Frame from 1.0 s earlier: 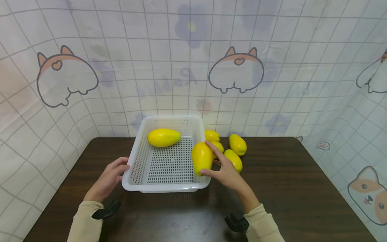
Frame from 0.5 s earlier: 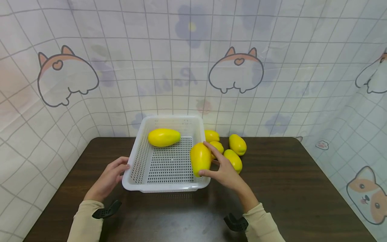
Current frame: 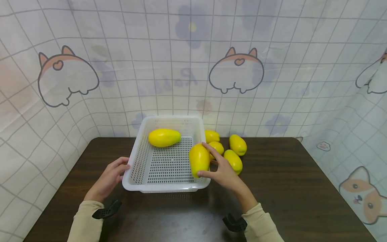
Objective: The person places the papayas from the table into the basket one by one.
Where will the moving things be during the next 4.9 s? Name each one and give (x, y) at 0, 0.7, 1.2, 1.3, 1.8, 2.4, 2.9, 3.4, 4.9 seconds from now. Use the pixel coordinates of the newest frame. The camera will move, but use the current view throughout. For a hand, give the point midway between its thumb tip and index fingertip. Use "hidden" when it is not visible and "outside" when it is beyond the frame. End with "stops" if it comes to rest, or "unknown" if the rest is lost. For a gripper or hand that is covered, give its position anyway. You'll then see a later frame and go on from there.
yellow papaya: (199, 160) (197, 161) (160, 174) stops
right hand: (199, 156) (197, 157) (198, 157) (200, 157) (205, 156) (209, 154) (214, 153) (219, 152) (229, 153)

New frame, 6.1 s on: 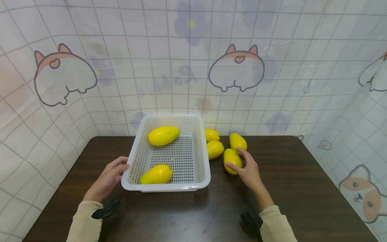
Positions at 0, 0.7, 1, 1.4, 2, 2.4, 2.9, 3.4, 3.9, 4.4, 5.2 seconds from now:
yellow papaya: (232, 161) (232, 161) (232, 161) (233, 161) (232, 161) (232, 160) (232, 158) (229, 156) (226, 153) (223, 152) (220, 150)
right hand: (230, 154) (230, 156) (230, 157) (230, 157) (230, 157) (229, 157) (230, 155) (228, 153) (225, 150) (222, 149) (220, 148)

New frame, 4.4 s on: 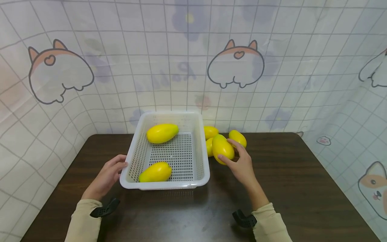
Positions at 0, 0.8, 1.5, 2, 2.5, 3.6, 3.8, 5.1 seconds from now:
yellow papaya: (223, 149) (220, 148) (219, 147) (219, 147) (217, 145) (209, 148) (208, 148) (203, 152)
right hand: (222, 147) (219, 145) (219, 144) (219, 144) (217, 143) (210, 146) (209, 146) (202, 149)

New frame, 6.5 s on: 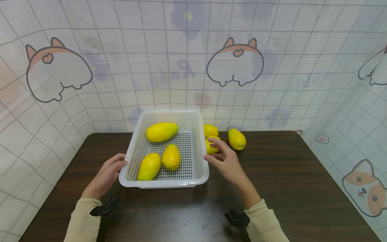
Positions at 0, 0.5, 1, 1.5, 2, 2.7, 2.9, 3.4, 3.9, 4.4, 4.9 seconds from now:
right hand: (206, 147) (211, 144) (220, 143) (229, 143) (232, 143) (237, 141) stops

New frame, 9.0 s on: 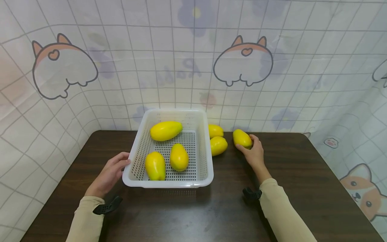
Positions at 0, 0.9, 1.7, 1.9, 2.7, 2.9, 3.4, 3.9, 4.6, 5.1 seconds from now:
yellow papaya: (242, 140) (242, 140) (243, 140) (242, 139) (232, 129) (227, 128) (220, 128) (214, 130) (207, 133) (204, 135)
right hand: (242, 139) (242, 139) (243, 138) (242, 137) (233, 129) (228, 128) (222, 128) (216, 130) (210, 132) (207, 133)

